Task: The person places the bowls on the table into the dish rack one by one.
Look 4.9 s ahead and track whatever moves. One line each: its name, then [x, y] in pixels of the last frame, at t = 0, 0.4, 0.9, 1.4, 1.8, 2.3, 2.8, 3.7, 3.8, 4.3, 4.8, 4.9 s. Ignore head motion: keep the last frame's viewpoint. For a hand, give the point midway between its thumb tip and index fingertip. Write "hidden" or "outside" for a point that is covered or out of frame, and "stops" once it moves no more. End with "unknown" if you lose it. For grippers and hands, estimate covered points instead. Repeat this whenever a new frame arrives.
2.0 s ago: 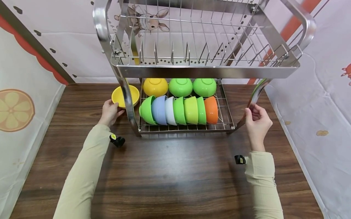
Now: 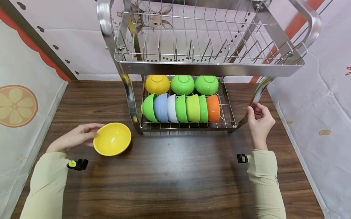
yellow plastic bowl: [112, 139] [122, 149] [144, 151] [159, 149] [167, 147] [173, 144] [177, 143] [188, 136] [192, 134] [216, 123] [236, 111] [239, 109]
left hand: [99, 130] [110, 140] [130, 142] [144, 141] [152, 139] [158, 138] [161, 137] [146, 121] [140, 117] [121, 104] [128, 105] [128, 105]
right hand: [251, 105] [251, 104] [251, 105] [251, 105] [246, 108] [184, 150] [175, 161] [187, 153] [190, 152] [214, 138] [241, 120] [245, 117]

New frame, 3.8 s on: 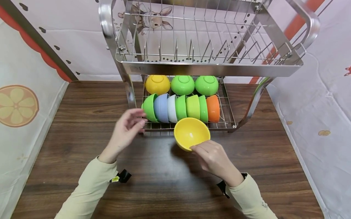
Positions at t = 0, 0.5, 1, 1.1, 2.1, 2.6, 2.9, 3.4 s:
yellow plastic bowl: [192, 134] [216, 123] [236, 111] [239, 109] [232, 108] [224, 108] stops
left hand: [140, 117] [122, 104] [129, 105] stops
right hand: [190, 151] [214, 138] [241, 120] [245, 117] [236, 112] [226, 111] [225, 111] [222, 113]

